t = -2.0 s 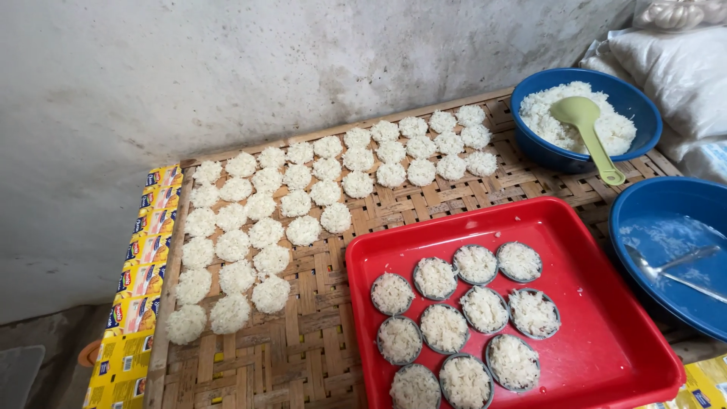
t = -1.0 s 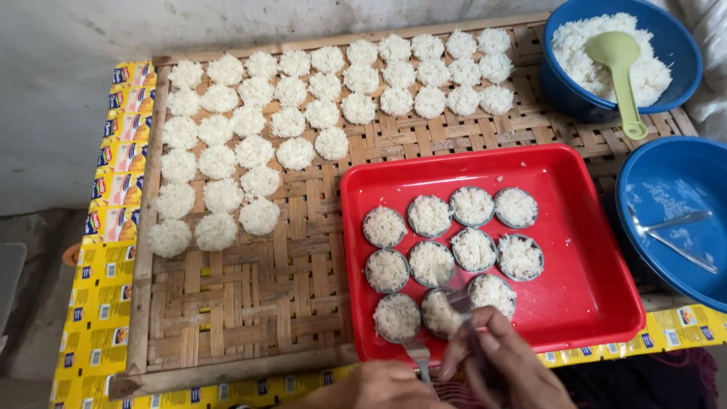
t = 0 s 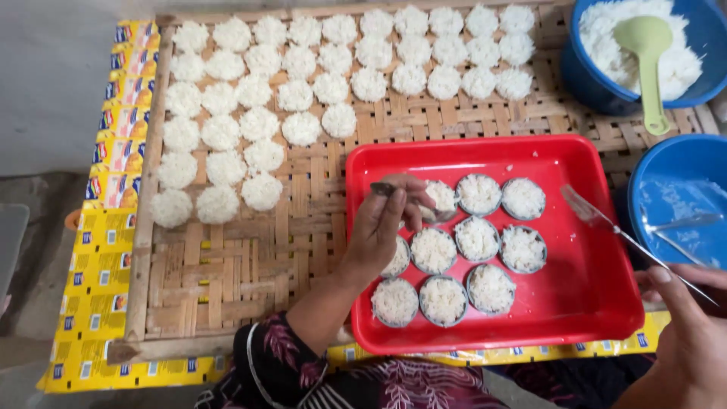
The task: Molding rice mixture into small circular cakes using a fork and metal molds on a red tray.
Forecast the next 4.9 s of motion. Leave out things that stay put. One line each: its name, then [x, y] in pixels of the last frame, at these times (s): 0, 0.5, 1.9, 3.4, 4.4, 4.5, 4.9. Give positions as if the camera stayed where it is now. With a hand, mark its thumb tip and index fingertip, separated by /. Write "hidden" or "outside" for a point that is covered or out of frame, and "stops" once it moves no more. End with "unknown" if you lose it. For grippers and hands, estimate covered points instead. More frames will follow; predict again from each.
metal fork with ornate handle: [407, 202] [439, 207] [452, 208] [530, 234] [515, 228] stops
metal fork with plain handle: [636, 244] [653, 258] [607, 248] [668, 277] [649, 259] [633, 253] [621, 253]
left hand: [401, 195]/[421, 188] [438, 204]/[445, 199] [448, 208]/[460, 206] [528, 238]/[545, 237] [509, 232]/[524, 227] stops
right hand: [662, 279]/[677, 261] outside/[707, 267] [624, 247]/[634, 242] [705, 276]/[722, 276] [673, 258]/[694, 256] [650, 252]/[672, 251] [640, 252]/[657, 251]

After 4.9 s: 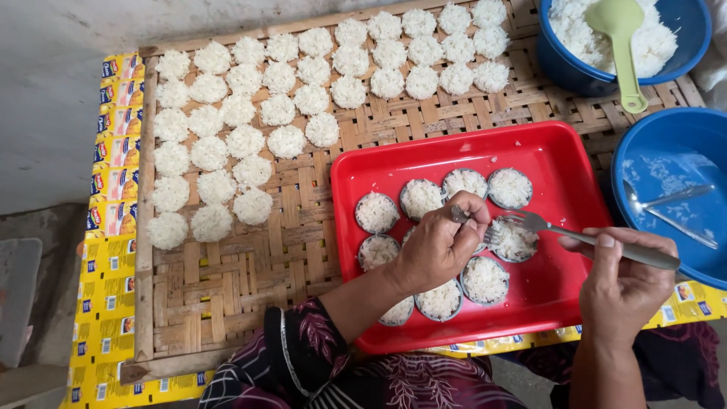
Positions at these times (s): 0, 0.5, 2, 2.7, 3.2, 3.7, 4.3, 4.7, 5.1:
metal fork with ornate handle: [475, 225] [469, 221] [479, 220] [489, 214] [491, 214] [488, 225] [437, 266] [445, 283] [435, 283]
metal fork with plain handle: [588, 240] [590, 244] [638, 261] [619, 239] [631, 250] [635, 271] [587, 291] [584, 292] [582, 297]
left hand: [471, 230]/[483, 225] [465, 224]/[477, 219] [476, 224]/[489, 220] [486, 217]/[498, 211] [485, 217]/[497, 211] [483, 228]/[498, 224] [431, 272]/[445, 267] [436, 291]/[451, 288] [428, 291]/[441, 283]
right hand: [606, 236]/[621, 234] [614, 241]/[630, 238] [669, 251]/[683, 247] [639, 230]/[657, 231] [655, 244]/[676, 240] [674, 266]/[687, 259] [604, 286]/[620, 282] [605, 284]/[616, 285] [601, 294]/[614, 288]

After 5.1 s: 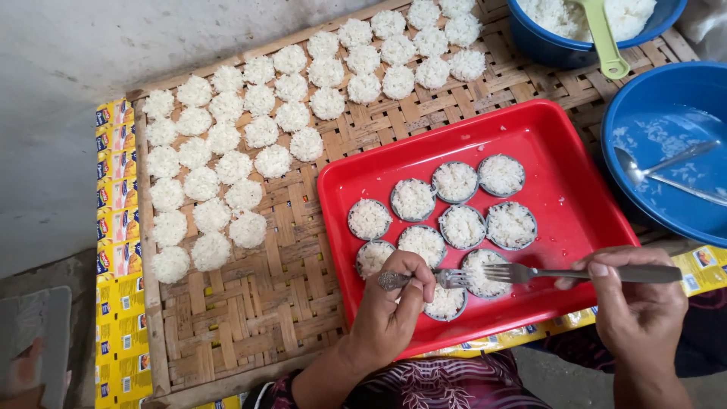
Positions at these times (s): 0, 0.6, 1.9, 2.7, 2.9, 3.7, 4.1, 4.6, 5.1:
metal fork with ornate handle: [423, 279] [421, 277] [403, 277] [448, 278] [449, 279] [449, 284] [438, 283] [373, 305] [372, 311]
metal fork with plain handle: [579, 274] [584, 274] [551, 274] [607, 284] [603, 286] [600, 284] [594, 288] [553, 292] [506, 290]
left hand: [418, 289]/[429, 280] [417, 284]/[429, 278] [405, 283]/[408, 279] [444, 291]/[458, 285] [444, 291]/[458, 288] [445, 295]/[459, 290] [431, 293]/[443, 287] [368, 314]/[376, 309] [368, 321]/[375, 315]
right hand: [598, 269]/[610, 262] [606, 268]/[616, 262] [571, 267]/[579, 262] [628, 276]/[643, 276] [626, 280]/[639, 276] [622, 274]/[632, 272] [615, 278]/[624, 273] [568, 285]/[581, 278] [518, 284]/[524, 279]

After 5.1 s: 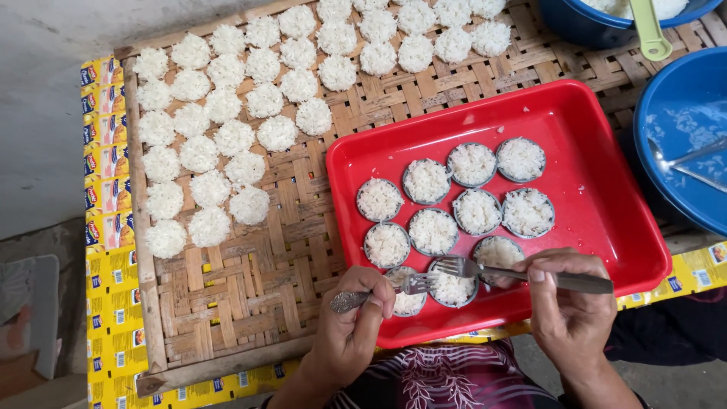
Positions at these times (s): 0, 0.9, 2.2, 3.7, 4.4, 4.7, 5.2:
metal fork with ornate handle: [384, 292] [378, 294] [387, 235] [370, 238] [395, 185] stops
metal fork with plain handle: [523, 275] [528, 276] [523, 224] [497, 215] [517, 161] [526, 160] [516, 163]
left hand: [379, 301]/[388, 296] [373, 309]/[386, 302] [379, 242]/[391, 242] [370, 248]/[378, 243] [394, 191]/[404, 187] stops
right hand: [536, 270]/[544, 265] [542, 269]/[554, 262] [536, 218]/[548, 211] [511, 208]/[519, 203] [528, 151]/[538, 148] [536, 150]/[547, 147] [527, 157]/[536, 153]

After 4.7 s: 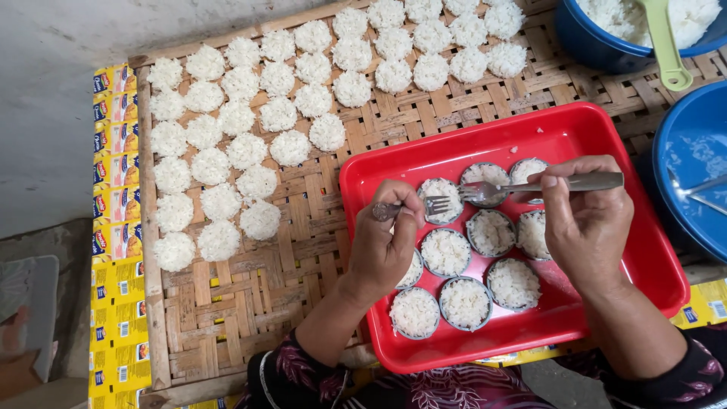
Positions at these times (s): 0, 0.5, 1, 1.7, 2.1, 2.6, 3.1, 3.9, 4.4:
metal fork with ornate handle: [409, 208] [408, 209] [396, 208] [403, 209] [394, 210] [378, 188] [359, 192] [351, 188] [352, 193]
metal fork with plain handle: [537, 186] [528, 189] [552, 190] [538, 192] [528, 198] [528, 160] [504, 148] [476, 150] [497, 147]
left hand: [407, 216]/[419, 209] [404, 216]/[414, 211] [390, 216]/[401, 211] [400, 216]/[408, 210] [390, 217]/[400, 212] [376, 192]/[384, 186] [358, 194]/[363, 189] [348, 191]/[356, 189] [351, 195]/[356, 192]
right hand: [547, 177]/[559, 175] [539, 184]/[548, 180] [565, 179]/[577, 174] [554, 183]/[567, 178] [537, 190]/[547, 185] [538, 149]/[551, 146] [514, 134]/[527, 128] [490, 137]/[498, 133] [512, 131]/[518, 129]

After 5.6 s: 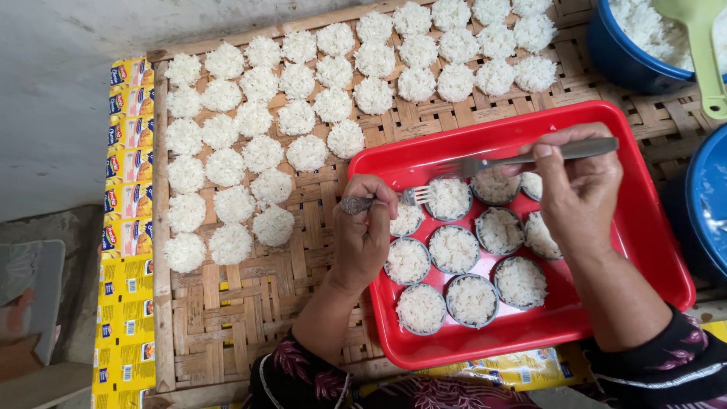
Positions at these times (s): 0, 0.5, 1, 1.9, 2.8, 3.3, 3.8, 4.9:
metal fork with ornate handle: [385, 200] [377, 204] [378, 205] [447, 226] [454, 234] [446, 232] [444, 228] [441, 224]
metal fork with plain handle: [523, 159] [517, 166] [522, 174] [599, 200] [599, 207] [607, 209] [595, 198] [593, 177]
left hand: [383, 200]/[388, 200] [375, 206]/[382, 204] [374, 208]/[381, 203] [443, 235]/[450, 230] [449, 244]/[460, 241] [438, 241]/[450, 238] [437, 236]/[441, 235] [438, 234]/[451, 231]
right hand: [541, 146]/[551, 141] [536, 150]/[547, 144] [534, 162]/[543, 154] [620, 185]/[640, 180] [619, 196]/[634, 190] [631, 197]/[646, 188] [615, 192]/[630, 185] [608, 163]/[629, 154]

